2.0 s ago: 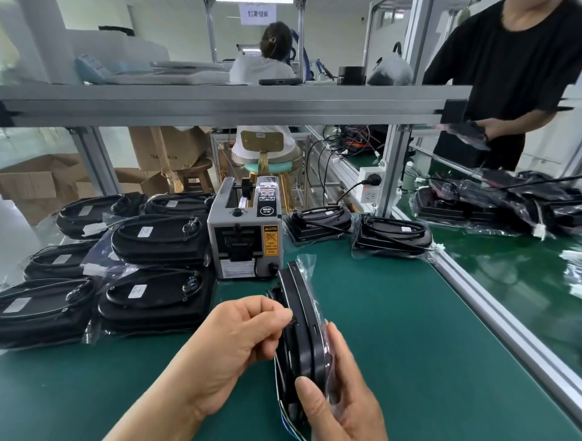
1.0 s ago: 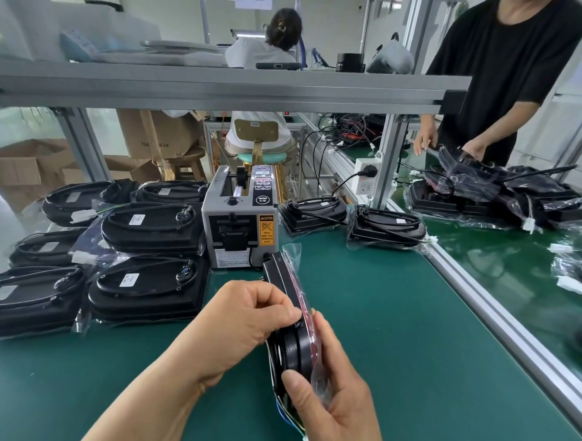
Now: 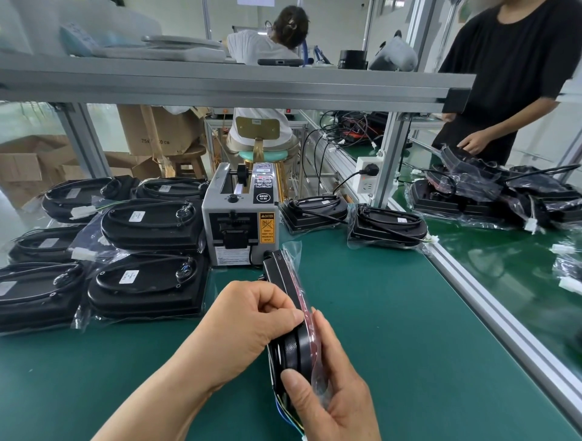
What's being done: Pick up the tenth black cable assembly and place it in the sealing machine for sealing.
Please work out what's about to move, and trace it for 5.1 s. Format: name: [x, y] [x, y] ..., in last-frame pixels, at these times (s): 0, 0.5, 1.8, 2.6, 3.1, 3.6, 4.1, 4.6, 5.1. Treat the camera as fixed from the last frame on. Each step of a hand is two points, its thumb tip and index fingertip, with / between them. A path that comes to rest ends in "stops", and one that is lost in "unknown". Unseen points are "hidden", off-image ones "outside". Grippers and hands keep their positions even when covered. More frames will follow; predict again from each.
black lamp cable assembly with clear plastic film: [293, 341] [294, 340] [294, 347] [292, 341] [291, 325] [291, 324] [296, 329] stops
left hand: [304, 313]/[297, 322] [306, 313]/[297, 318] [309, 323]/[287, 302] [303, 301]/[284, 305] [305, 328]/[285, 312] [306, 327]/[282, 312] [257, 270]/[257, 282] [235, 226]/[238, 230] [231, 229]/[227, 230]
right hand: [277, 386]/[309, 312] [278, 386]/[308, 313] [281, 387]/[310, 314] [277, 389]/[306, 314] [269, 396]/[306, 315] [296, 280]/[298, 279] [278, 294]/[271, 291] [278, 287]/[276, 274] [280, 290]/[276, 280]

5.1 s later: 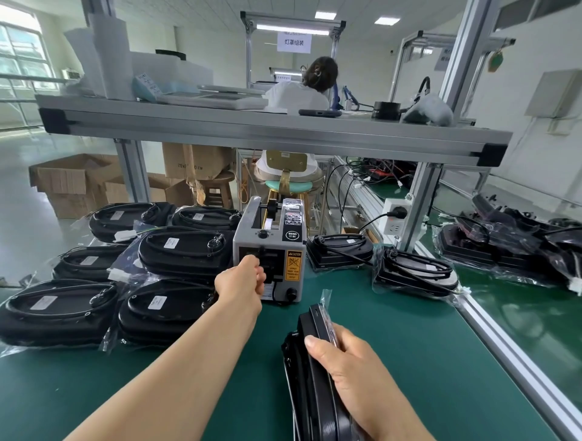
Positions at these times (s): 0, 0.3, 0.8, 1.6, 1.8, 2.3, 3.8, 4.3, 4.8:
black lamp cable assembly with clear plastic film: [316, 380] [316, 385] [317, 394] [316, 396] [317, 397] [316, 395] [316, 396] [318, 399] [328, 355]
left hand: [258, 263]/[255, 265] [286, 282]/[283, 295] [316, 307]/[308, 315] [315, 306]/[306, 316] [316, 306]/[307, 316] [315, 306]/[306, 316] [310, 306]/[307, 310] [314, 312]/[310, 316] [323, 324]/[328, 302]
right hand: [306, 336]/[301, 324] [298, 342]/[300, 337] [293, 354]/[298, 338] [293, 354]/[299, 343] [294, 354]/[300, 342] [294, 354]/[300, 345] [292, 353]/[298, 339] [287, 346]/[302, 340] [305, 367]/[308, 322]

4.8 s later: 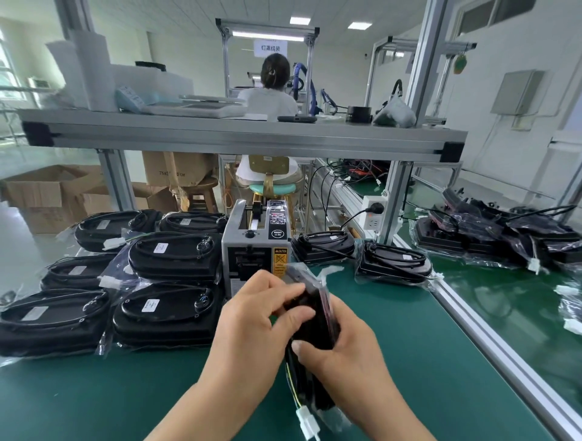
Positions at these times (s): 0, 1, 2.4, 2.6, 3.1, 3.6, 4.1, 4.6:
black lamp cable assembly with clear plastic film: [314, 335] [319, 337] [327, 320] [327, 320] [324, 326] [320, 331] stops
left hand: [308, 308]/[312, 288] [298, 290]/[302, 293] [254, 259]/[256, 264] [250, 260]/[248, 261] [324, 289]/[312, 307] [319, 299]/[316, 311] [319, 301]/[311, 315] [320, 306]/[302, 297]
right hand: [294, 348]/[295, 308] [308, 371]/[304, 286] [302, 364]/[319, 345] [304, 365]/[317, 347] [302, 366]/[320, 284] [300, 370]/[311, 291] [301, 368]/[309, 299] [303, 371]/[312, 288]

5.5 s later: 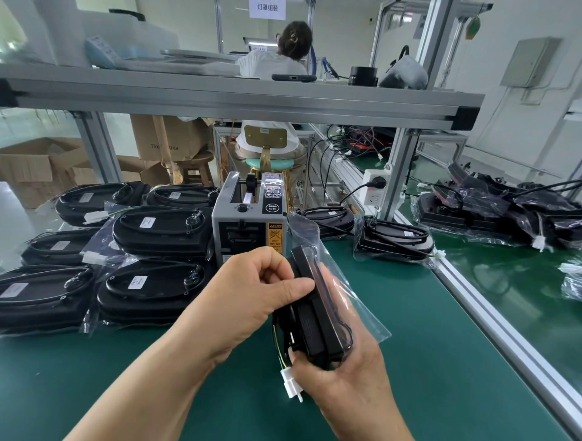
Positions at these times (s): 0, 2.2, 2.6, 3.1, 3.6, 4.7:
black lamp cable assembly with clear plastic film: [314, 314] [288, 324] [294, 333] [300, 322] [297, 323] [299, 328]
left hand: [317, 284]/[295, 287] [307, 382]/[297, 330] [308, 379]/[299, 331] [298, 346]/[301, 316] [241, 238]/[245, 244] [296, 309]/[287, 316]
right hand: [292, 355]/[307, 268] [256, 327]/[279, 334] [291, 394]/[328, 332] [315, 330]/[328, 296] [311, 348]/[322, 301] [306, 354]/[317, 302]

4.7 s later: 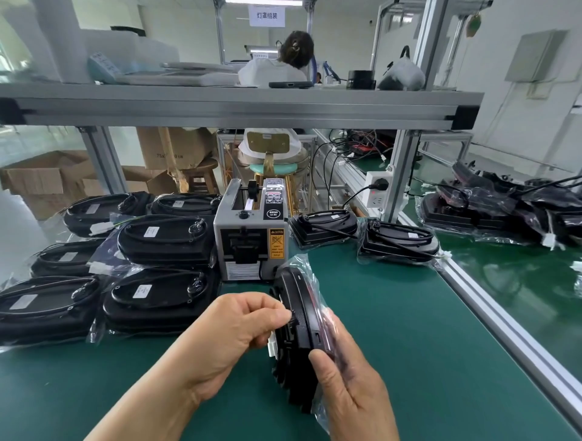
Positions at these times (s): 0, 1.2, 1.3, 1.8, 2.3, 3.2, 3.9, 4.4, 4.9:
black lamp cable assembly with clear plastic film: [300, 335] [300, 345] [301, 344] [301, 346] [300, 348] [299, 348] [298, 343] [302, 342] [304, 339]
left hand: [295, 316]/[287, 323] [315, 329]/[304, 340] [315, 329]/[304, 342] [317, 334]/[306, 338] [318, 327]/[301, 320] [316, 329]/[302, 326] [310, 341]/[306, 324] [313, 319]/[301, 292] [314, 323]/[302, 296]
right hand: [308, 361]/[318, 308] [310, 364]/[319, 313] [309, 364]/[319, 313] [306, 364]/[318, 312] [303, 365]/[314, 314] [305, 362]/[312, 315] [307, 365]/[312, 313] [327, 351]/[312, 315] [291, 296]/[293, 299]

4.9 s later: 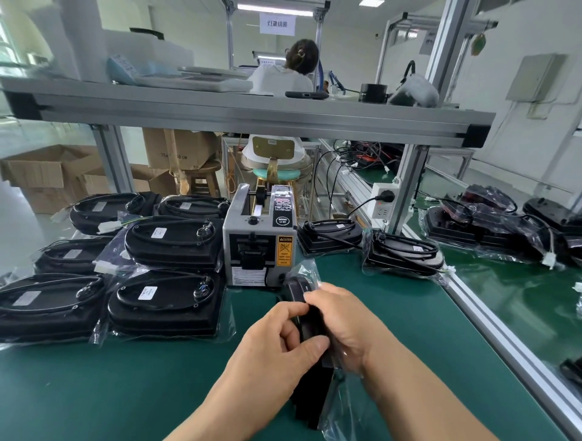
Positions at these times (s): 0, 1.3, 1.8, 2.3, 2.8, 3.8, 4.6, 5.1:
black lamp cable assembly with clear plastic film: [314, 350] [321, 350] [319, 352] [321, 353] [320, 353] [319, 358] [317, 361] [315, 362]
left hand: [325, 335]/[314, 307] [254, 249]/[251, 251] [252, 257]/[250, 259] [255, 249]/[250, 252] [245, 256]/[240, 255] [251, 251]/[247, 250] [260, 248]/[262, 252] [259, 247]/[261, 248]
right hand: [300, 306]/[303, 309] [330, 296]/[320, 276] [328, 300]/[319, 293] [328, 300]/[328, 302] [327, 301]/[325, 301] [323, 299]/[319, 279] [313, 302]/[316, 297] [309, 297]/[295, 289]

